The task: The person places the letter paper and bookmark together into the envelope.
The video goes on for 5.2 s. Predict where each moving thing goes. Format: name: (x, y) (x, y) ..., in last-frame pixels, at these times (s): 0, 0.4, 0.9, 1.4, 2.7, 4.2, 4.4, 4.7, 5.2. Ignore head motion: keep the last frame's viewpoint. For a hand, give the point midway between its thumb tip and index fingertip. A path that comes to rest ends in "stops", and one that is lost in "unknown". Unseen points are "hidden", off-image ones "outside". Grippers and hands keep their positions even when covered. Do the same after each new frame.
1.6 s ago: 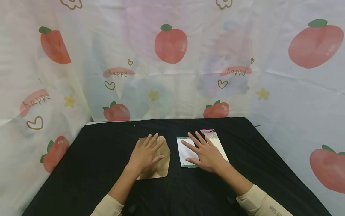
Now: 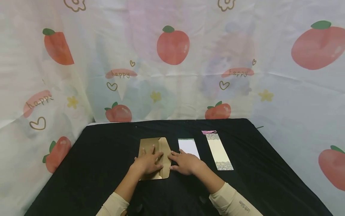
right hand: (176, 162) (175, 163) (176, 164) (176, 164) (176, 164) (176, 163) (178, 158) (194, 149) (195, 154)

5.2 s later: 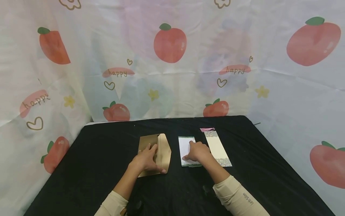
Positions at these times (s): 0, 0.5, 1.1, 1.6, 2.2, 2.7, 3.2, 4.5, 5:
folded white letter paper: (189, 151) (189, 151) (187, 149) (187, 149) (187, 147) (187, 146) (180, 137) (170, 147) (169, 149)
right hand: (194, 151) (194, 151) (197, 145) (197, 145) (197, 141) (195, 139) (190, 134) (180, 144) (179, 146)

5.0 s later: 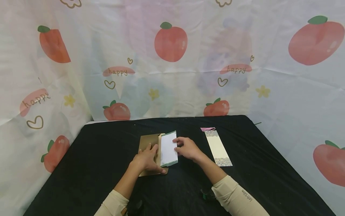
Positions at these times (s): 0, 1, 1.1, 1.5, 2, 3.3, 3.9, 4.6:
folded white letter paper: (169, 149) (166, 151) (166, 151) (165, 151) (165, 151) (164, 152) stops
right hand: (180, 145) (178, 147) (178, 147) (178, 148) (177, 149) (175, 149) (173, 148) (170, 149)

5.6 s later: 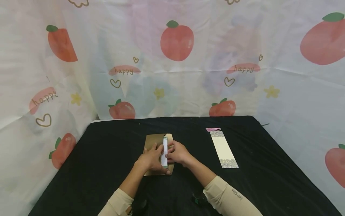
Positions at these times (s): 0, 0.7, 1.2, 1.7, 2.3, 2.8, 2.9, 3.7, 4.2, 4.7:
right hand: (173, 151) (175, 151) (184, 147) (193, 146) (204, 144) (216, 142) (219, 142) (229, 147) stops

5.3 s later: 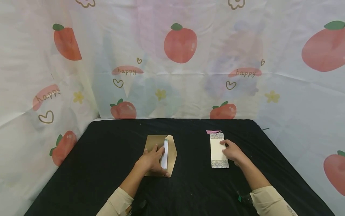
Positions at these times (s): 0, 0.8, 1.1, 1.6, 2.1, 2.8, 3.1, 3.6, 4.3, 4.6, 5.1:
cream bookmark with pink tassel: (219, 150) (212, 148) (211, 147) (205, 146) (198, 146) (190, 148) (185, 149) (181, 151) (177, 152) stops
right hand: (228, 146) (221, 144) (219, 143) (214, 142) (208, 142) (200, 144) (195, 145) (190, 147) (188, 149) stops

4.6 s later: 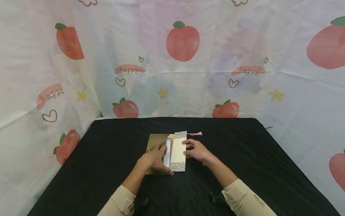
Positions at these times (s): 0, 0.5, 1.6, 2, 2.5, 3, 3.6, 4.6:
cream bookmark with pink tassel: (178, 151) (178, 152) (177, 153) (176, 153) (174, 153) (175, 154) (174, 154) (171, 153)
right hand: (189, 148) (188, 149) (187, 150) (185, 150) (184, 150) (184, 151) (183, 151) (180, 151)

